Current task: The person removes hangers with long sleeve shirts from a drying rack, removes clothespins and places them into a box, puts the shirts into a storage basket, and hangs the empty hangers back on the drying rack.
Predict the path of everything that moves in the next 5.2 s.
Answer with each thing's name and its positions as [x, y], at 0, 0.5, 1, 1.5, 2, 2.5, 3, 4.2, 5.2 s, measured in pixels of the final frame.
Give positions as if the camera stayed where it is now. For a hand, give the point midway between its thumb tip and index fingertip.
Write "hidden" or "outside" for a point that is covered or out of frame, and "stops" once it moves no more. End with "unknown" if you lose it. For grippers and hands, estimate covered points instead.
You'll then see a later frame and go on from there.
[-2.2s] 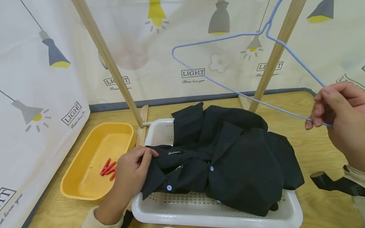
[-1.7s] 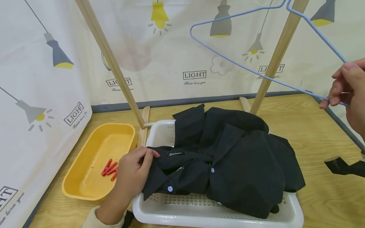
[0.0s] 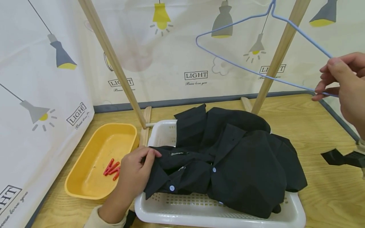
right hand: [319, 66] [322, 70] [318, 85] [288, 113] [258, 118] [252, 127] [245, 138] [238, 170] [243, 160]

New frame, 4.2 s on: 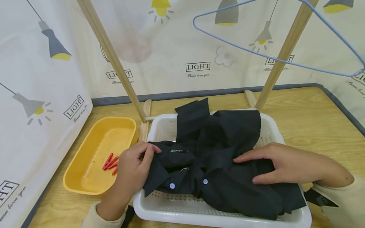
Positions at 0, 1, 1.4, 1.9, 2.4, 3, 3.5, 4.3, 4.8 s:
left hand: [158, 147] [158, 147] [158, 147] [158, 147] [158, 147] [158, 146] [164, 147] [193, 120] [191, 115]
right hand: [241, 167] [246, 157] [262, 149] [265, 155] [261, 156] [260, 133] [257, 123] stops

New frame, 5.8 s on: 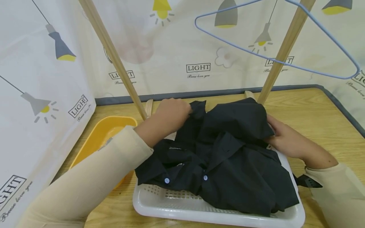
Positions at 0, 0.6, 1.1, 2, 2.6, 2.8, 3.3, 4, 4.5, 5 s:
left hand: [186, 117] [186, 134] [180, 151] [178, 174] [181, 175] [182, 175] [183, 173] [189, 149] [203, 132] [206, 134]

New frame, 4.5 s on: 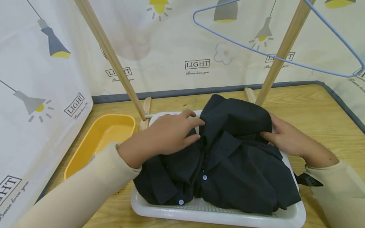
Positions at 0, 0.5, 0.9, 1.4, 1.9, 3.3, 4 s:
left hand: [202, 130] [206, 133] [206, 133] [205, 140] [196, 152] [178, 151] [172, 150]

